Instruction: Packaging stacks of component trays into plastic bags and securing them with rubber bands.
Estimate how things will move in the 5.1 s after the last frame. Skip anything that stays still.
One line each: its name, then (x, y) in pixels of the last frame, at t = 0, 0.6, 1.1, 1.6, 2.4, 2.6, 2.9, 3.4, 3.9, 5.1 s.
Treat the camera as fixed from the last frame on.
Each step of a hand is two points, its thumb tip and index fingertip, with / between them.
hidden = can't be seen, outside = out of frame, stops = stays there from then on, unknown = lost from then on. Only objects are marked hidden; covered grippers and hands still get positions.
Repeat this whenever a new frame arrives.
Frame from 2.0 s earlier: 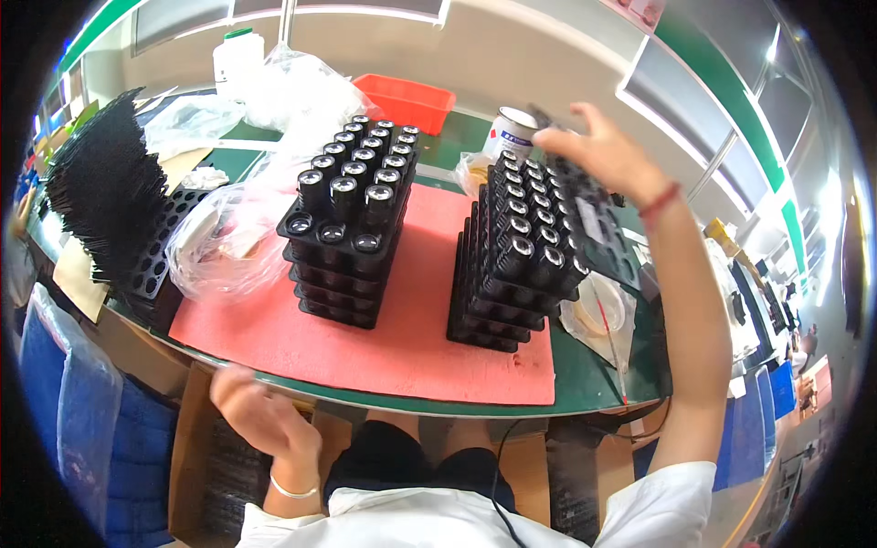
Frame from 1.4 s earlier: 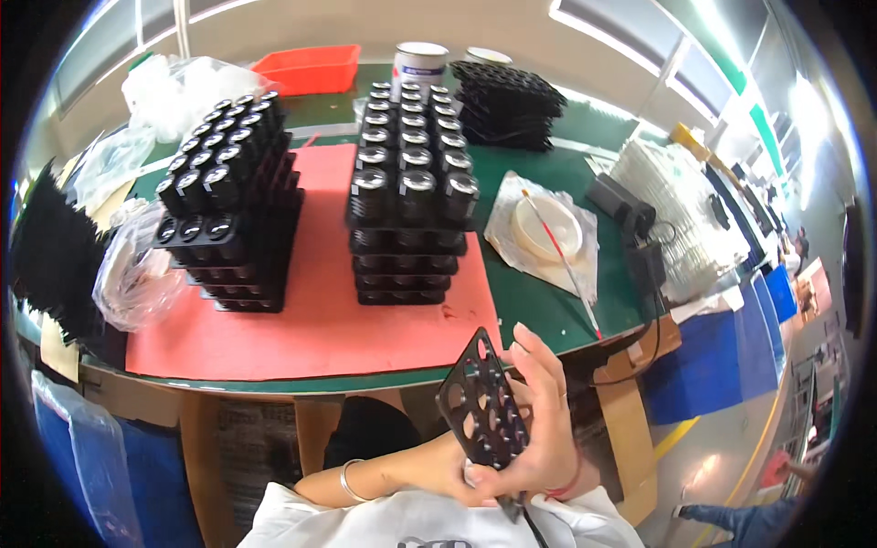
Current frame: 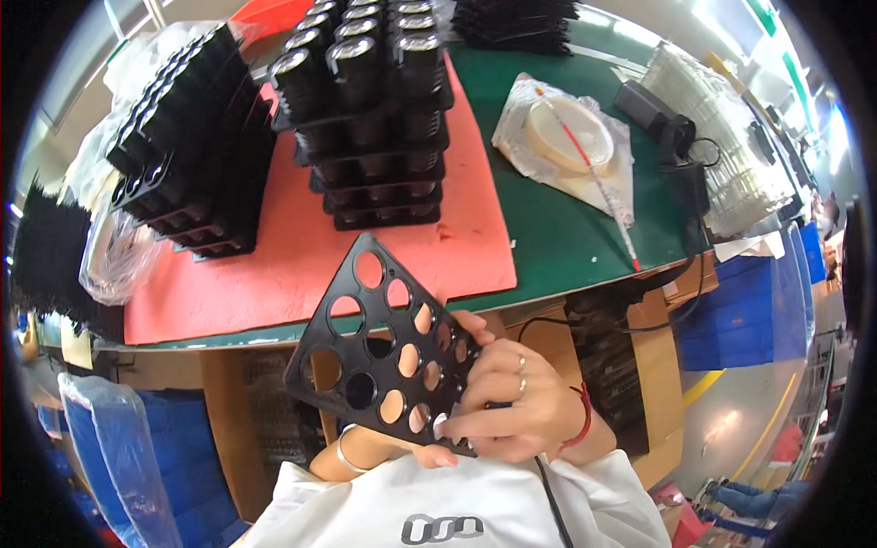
black perforated plastic tray: (388, 348) (414, 343) (432, 349) (412, 356) (322, 353) (321, 349) (317, 346) (308, 340) (314, 339) (324, 346)
small strip of tape: (440, 425) (446, 424) (437, 426) (448, 431) (590, 254) (582, 182) hidden hidden hidden hidden
left hand: (454, 473)/(431, 288) (435, 449)/(460, 298) (447, 461)/(471, 318) (416, 446)/(471, 319) (340, 451)/(361, 311) (332, 451)/(360, 312) (321, 441)/(361, 286) (301, 439)/(357, 284) (311, 444)/(365, 279) (336, 447)/(370, 317)
right hand: (469, 428)/(452, 424) (483, 428)/(464, 426) (471, 436)/(453, 427) (475, 445)/(464, 438) (612, 257)/(616, 255) (587, 184)/(590, 186) (570, 167)/(574, 172) (570, 171)/(573, 177) (564, 184)/(574, 181) (551, 223)/(557, 185)

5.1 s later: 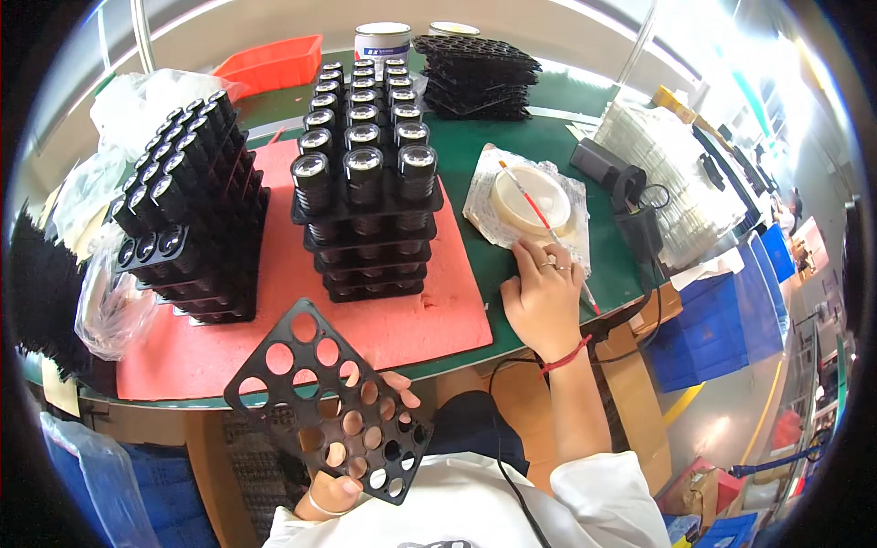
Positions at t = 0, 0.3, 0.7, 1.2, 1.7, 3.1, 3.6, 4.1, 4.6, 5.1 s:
black perforated plastic tray: (329, 403) (340, 396) (384, 406) (680, 97) (485, 52) (474, 48) stops
red and white paintbrush: (548, 230) (548, 230) (548, 230) (548, 230) (548, 230) (594, 208) (647, 269) (630, 236) (603, 251) (599, 252)
black cylindrical lens component: (312, 182) (312, 182) (312, 182) (312, 182) (312, 182) (312, 182) (299, 194) (455, 335) (448, 328) (452, 323)
left hand: (355, 489)/(369, 375) (378, 482)/(366, 351) (452, 506)/(425, 357) (343, 385)/(322, 356) (317, 377)/(301, 359) (318, 225)/(275, 193) (326, 220)/(291, 195) (447, 355)/(455, 325) (445, 353)/(450, 321) (448, 348)/(453, 314)
right hand: (517, 280)/(521, 247) (521, 282)/(524, 265) (465, 458)/(465, 445) (705, 194)/(682, 174) (558, 42)/(554, 63) (598, 262)/(597, 246) (647, 288)/(652, 281) (651, 259)/(639, 249) (624, 268)/(618, 266) (636, 265)/(620, 268)

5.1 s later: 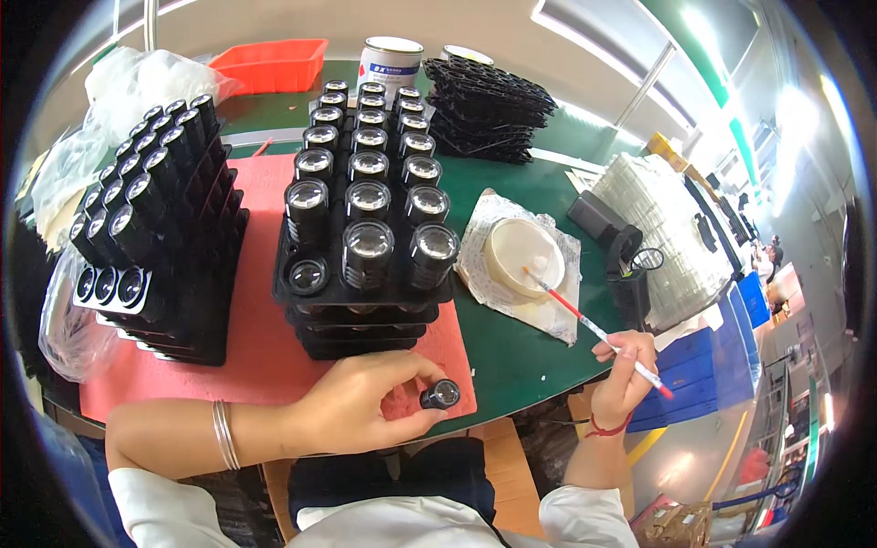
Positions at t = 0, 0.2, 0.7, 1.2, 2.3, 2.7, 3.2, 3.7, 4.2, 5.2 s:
red and white paintbrush: (599, 333) (606, 323) (562, 413) (550, 412) (567, 388) (599, 326) (596, 324) (591, 325) (595, 327) (601, 342)
black cylindrical lens component: (441, 395) (443, 392) (440, 380) (434, 384) (443, 392) (352, 463) (127, 254) (117, 273) stops
black cylindrical lens component: (307, 211) (307, 211) (307, 211) (307, 211) (307, 211) (307, 211) (307, 211) (307, 211) (307, 211) (419, 383)
left hand: (434, 417)/(441, 384) (441, 416)/(435, 387) (445, 408)/(426, 394) (436, 415)/(419, 394) (433, 415)/(447, 386) (338, 465)/(316, 430) (134, 283)/(109, 266) (168, 265)/(95, 234) (291, 234)/(268, 190) (419, 405)/(403, 392)
right hand: (631, 343)/(613, 342) (671, 360)/(649, 349) (646, 412)/(630, 410) (639, 426)/(623, 424) (643, 392)/(629, 394) (640, 360)/(629, 358) (640, 354)/(622, 361) (632, 355)/(618, 356) (637, 353)/(621, 350) (669, 369)/(647, 375)

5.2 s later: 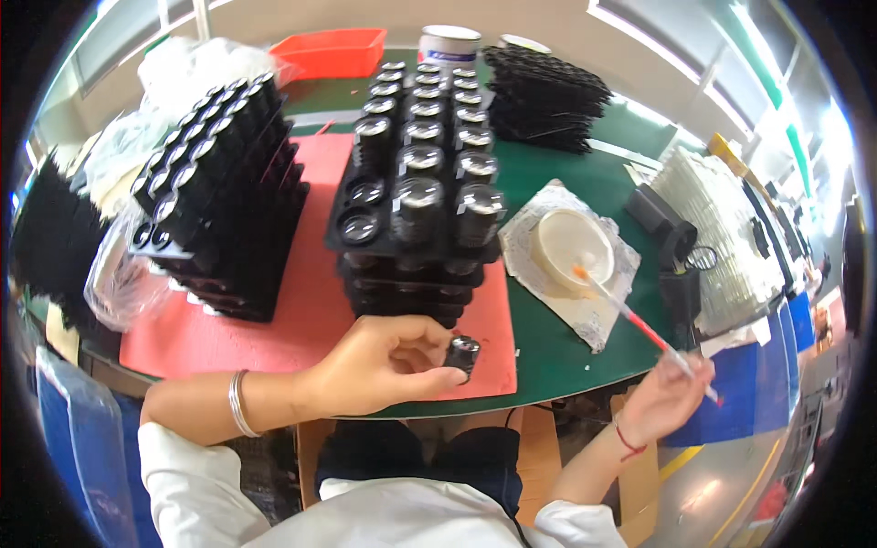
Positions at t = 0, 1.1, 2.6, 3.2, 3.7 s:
red and white paintbrush: (647, 333) (590, 383) (615, 331) stops
black cylindrical lens component: (462, 356) (471, 358) (140, 238) (145, 211) (144, 209)
left hand: (458, 378)/(444, 364) (461, 376)/(473, 356) (159, 237)/(138, 224) (150, 230)/(128, 221) (150, 230)/(128, 219)
right hand: (711, 373)/(690, 377) (672, 397)/(650, 398) (671, 365)/(647, 369) stops

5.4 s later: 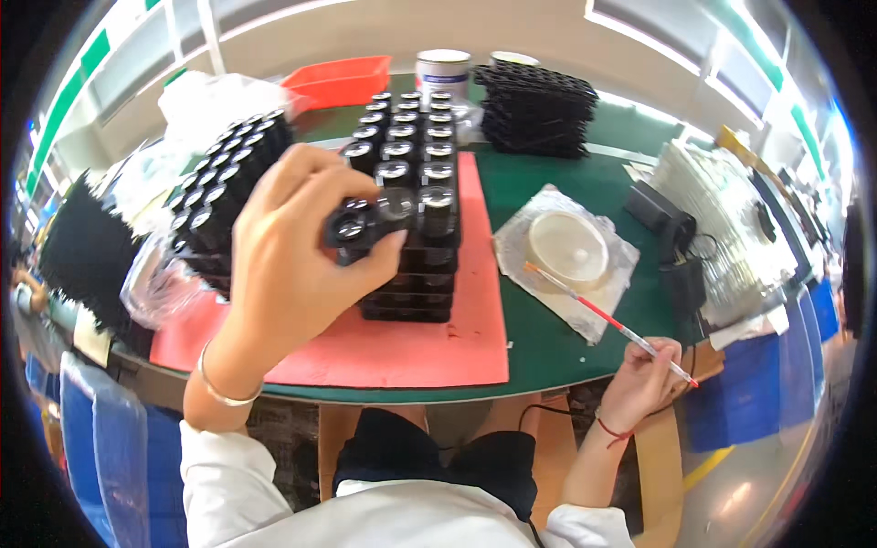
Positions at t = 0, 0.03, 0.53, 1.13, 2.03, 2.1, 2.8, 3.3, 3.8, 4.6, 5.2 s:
red and white paintbrush: (611, 322) (620, 324) (630, 323) (624, 367) (596, 374) (596, 368) (606, 288) (581, 260) (550, 260) stops
round white dish on paper liner: (567, 248) (567, 248) (567, 248) (567, 248) (567, 248) (567, 248) (567, 248) (565, 225) stops
black cylindrical lens component: (393, 210) (399, 215) (469, 372) (482, 335) (485, 336) (486, 336) (478, 352) (479, 353) (486, 371) (479, 368) (193, 228)
left hand: (380, 238)/(363, 204) (376, 241)/(360, 210) (456, 386)/(466, 358) (469, 351)/(479, 324) (465, 349)/(483, 327) (466, 350)/(484, 327) (468, 373)/(471, 350) (469, 374)/(471, 351) (467, 397)/(473, 360) (458, 395)/(462, 353) (176, 245)/(162, 234)
right hand: (679, 353)/(659, 353) (681, 353)/(661, 352) (646, 338)/(643, 337) (705, 399)/(683, 399) (678, 410)/(660, 405) (680, 408)/(661, 404) (615, 304)/(617, 296) (573, 294)/(592, 252) (547, 340)/(586, 285) (531, 353)/(556, 292) (543, 353)/(571, 292)

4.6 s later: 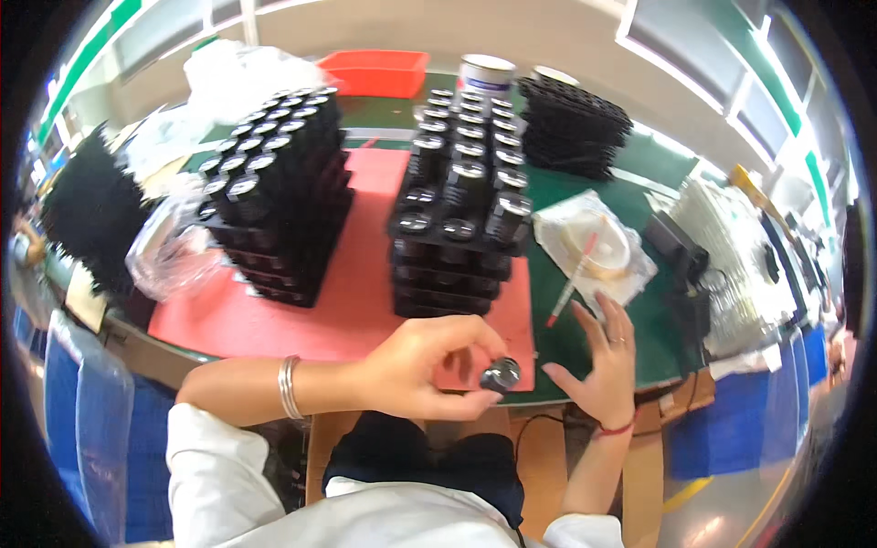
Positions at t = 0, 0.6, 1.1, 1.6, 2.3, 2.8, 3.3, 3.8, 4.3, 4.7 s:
black cylindrical lens component: (500, 375) (211, 200) (217, 195) (217, 195) (217, 195) hidden hidden hidden hidden hidden
black perforated plastic tray: hidden (113, 286) (113, 286) (144, 238) (135, 171) (247, 130) (255, 144) stops
left hand: (488, 401)/(496, 360) (196, 214)/(182, 200) (184, 203)/(186, 188) (151, 238)/(131, 237) (151, 184)/(124, 172) (306, 115)/(246, 89) (319, 128)/(263, 107) (309, 130)/(264, 108) (315, 133)/(270, 113) (319, 136)/(272, 109)
right hand: (548, 365)/(579, 309) (559, 366)/(592, 310) (562, 363)/(590, 309) (563, 363)/(590, 312) (566, 362)/(589, 319) (564, 360)/(589, 319) (566, 361)/(590, 320) (566, 359)/(589, 320) stops

